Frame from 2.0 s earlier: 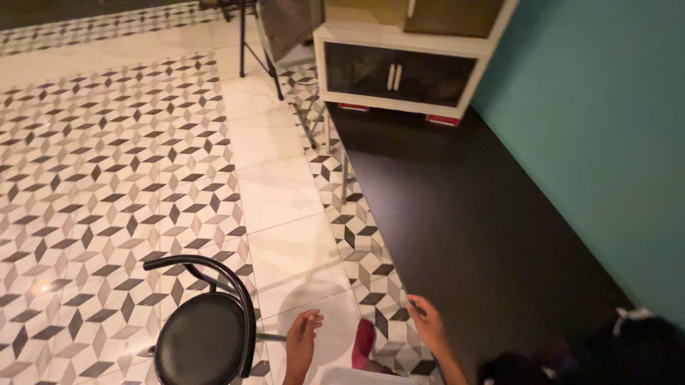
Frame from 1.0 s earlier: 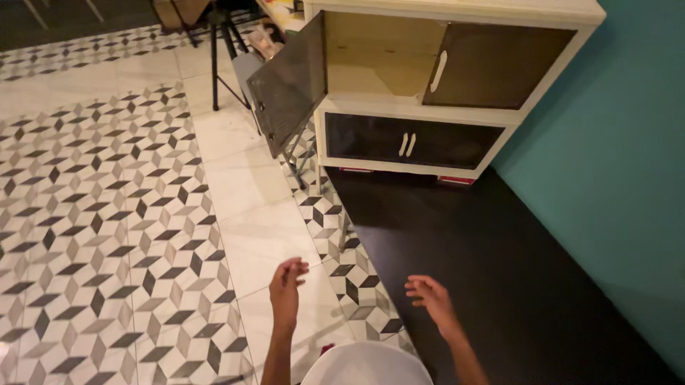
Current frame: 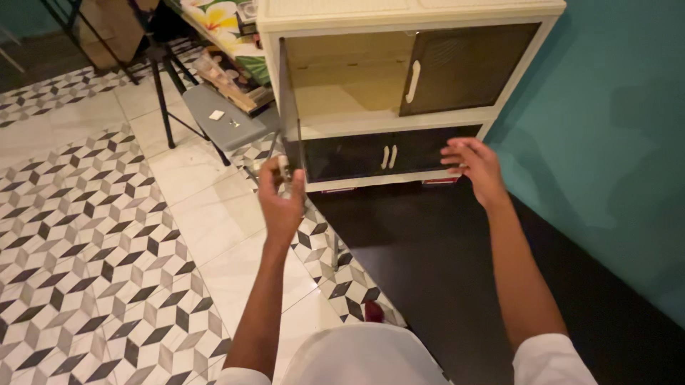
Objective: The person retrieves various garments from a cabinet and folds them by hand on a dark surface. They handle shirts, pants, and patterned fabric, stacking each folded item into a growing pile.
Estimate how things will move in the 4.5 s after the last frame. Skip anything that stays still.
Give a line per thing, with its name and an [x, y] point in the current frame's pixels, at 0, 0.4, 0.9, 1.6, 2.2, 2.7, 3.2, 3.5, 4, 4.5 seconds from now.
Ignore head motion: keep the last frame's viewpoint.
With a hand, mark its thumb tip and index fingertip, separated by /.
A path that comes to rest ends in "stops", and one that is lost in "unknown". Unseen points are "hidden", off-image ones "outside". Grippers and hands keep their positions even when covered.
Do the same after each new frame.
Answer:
large smoky brown cabinet door: [289, 112] [339, 77] [342, 76] [344, 73] [342, 82] stops
small dark tinted cabinet door: [345, 157] [345, 157] [345, 157] [345, 157] [345, 157] [345, 157] [336, 165] [316, 190] [291, 197] [281, 196]
small dark tinted cabinet door: [426, 150] [426, 150] [426, 150] [426, 150] [426, 150] [426, 150] [462, 157] [478, 170] [501, 179] [511, 174]
left hand: [301, 169]/[290, 163] [384, 117]/[383, 109] [402, 85]/[405, 71] [404, 84]/[401, 65] [386, 151]/[384, 147] [397, 143]/[387, 139] [382, 197]/[363, 184] [343, 216]/[322, 215] [289, 226]/[277, 223] [281, 230]/[262, 232]
right hand: [461, 145]/[451, 144] [434, 95]/[432, 86] [421, 86]/[422, 77] [417, 85]/[423, 67] [403, 157]/[410, 141] [399, 162]/[399, 143] [428, 194]/[443, 181] [469, 203]/[484, 202] [521, 212]/[529, 210] [536, 211]/[545, 207]

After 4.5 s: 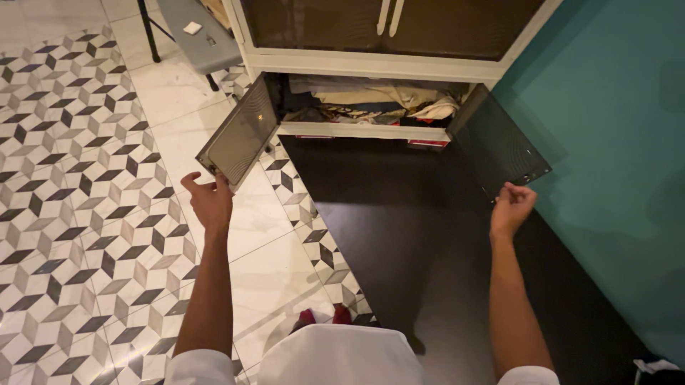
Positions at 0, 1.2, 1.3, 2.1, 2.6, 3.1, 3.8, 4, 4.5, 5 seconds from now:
gray trousers: [342, 83] [342, 83] [342, 83] [334, 75] [367, 78] [376, 112] [366, 203] [374, 216] [462, 233] [558, 379]
left hand: [220, 176]/[200, 175] [326, 148]/[329, 146] [329, 129]/[335, 126] [351, 71]/[353, 71] [346, 72]/[347, 74] [351, 130]/[365, 123] [331, 210]/[343, 207] [335, 212]/[346, 211] [440, 233]/[454, 232] outside
right hand: [506, 188]/[517, 185] [444, 145]/[442, 142] [441, 139]/[438, 138] [432, 130]/[429, 130] [427, 128]/[422, 128] [431, 100]/[414, 102] [478, 198]/[480, 177] [483, 237]/[487, 221] [456, 308]/[494, 295] outside

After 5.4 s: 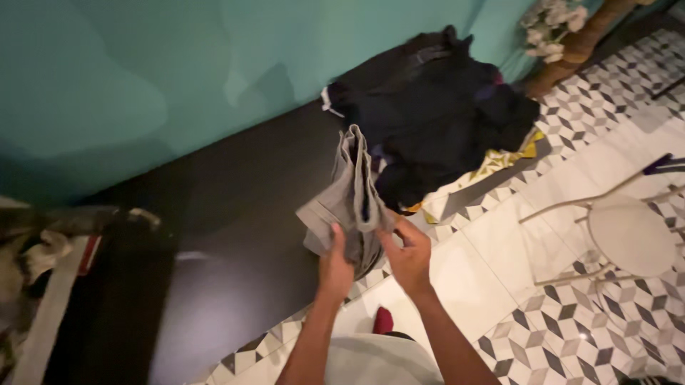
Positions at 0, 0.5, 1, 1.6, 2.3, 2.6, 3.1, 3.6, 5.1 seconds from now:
gray trousers: [348, 203] [417, 171] [494, 113] [462, 184] [451, 101] [458, 51] [419, 50] [385, 114] [377, 109]
left hand: [353, 240]/[340, 226] [423, 150]/[433, 143] [547, 19]/[579, 15] [510, 108]/[508, 90] [434, 91]/[424, 80] outside [377, 3]/outside [407, 99]/[386, 86] [438, 181]/[429, 178]
right hand: [383, 234]/[383, 219] [482, 217]/[544, 191] [465, 236]/[451, 207] [563, 120]/[544, 115] outside [613, 0]/[586, 4] [539, 10]/[526, 11] [449, 99]/[454, 69] [465, 161]/[458, 164]

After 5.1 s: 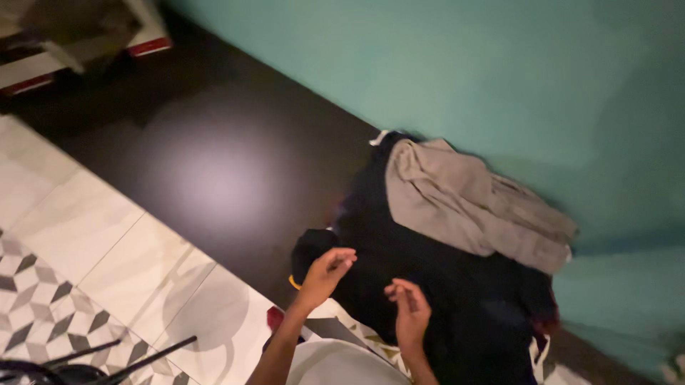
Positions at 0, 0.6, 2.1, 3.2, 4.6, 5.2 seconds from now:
left hand: [350, 260]/[354, 252] [131, 290]/[143, 281] outside outside outside outside
right hand: [399, 287]/[395, 281] [244, 273]/[241, 267] [48, 101]/[52, 100] outside outside [2, 52]/[2, 47]

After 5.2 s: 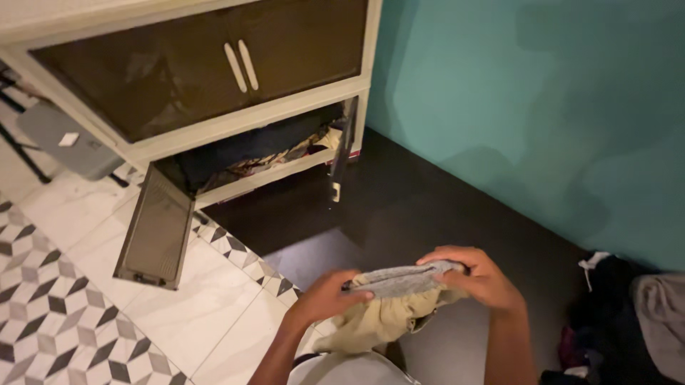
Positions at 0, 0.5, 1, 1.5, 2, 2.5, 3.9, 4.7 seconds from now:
beige shorts with gray waistband: [391, 305] [380, 284] [446, 326] outside outside outside outside [654, 375]
left hand: [371, 294]/[364, 285] [396, 268]/[396, 249] [497, 362]/[495, 318] outside outside outside outside outside
right hand: [436, 275]/[424, 265] [427, 302]/[431, 288] [491, 381]/[514, 362] outside outside outside outside outside

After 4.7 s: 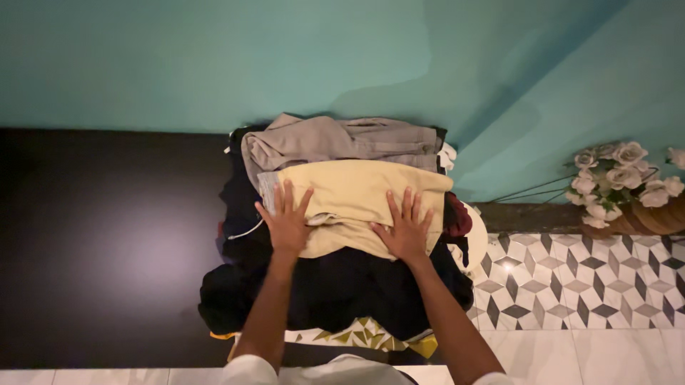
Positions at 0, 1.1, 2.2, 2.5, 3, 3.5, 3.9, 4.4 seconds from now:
left hand: [316, 225]/[310, 187] [300, 275]/[288, 253] outside outside outside outside outside outside
right hand: [372, 226]/[391, 194] [391, 273]/[395, 249] outside outside outside outside outside outside

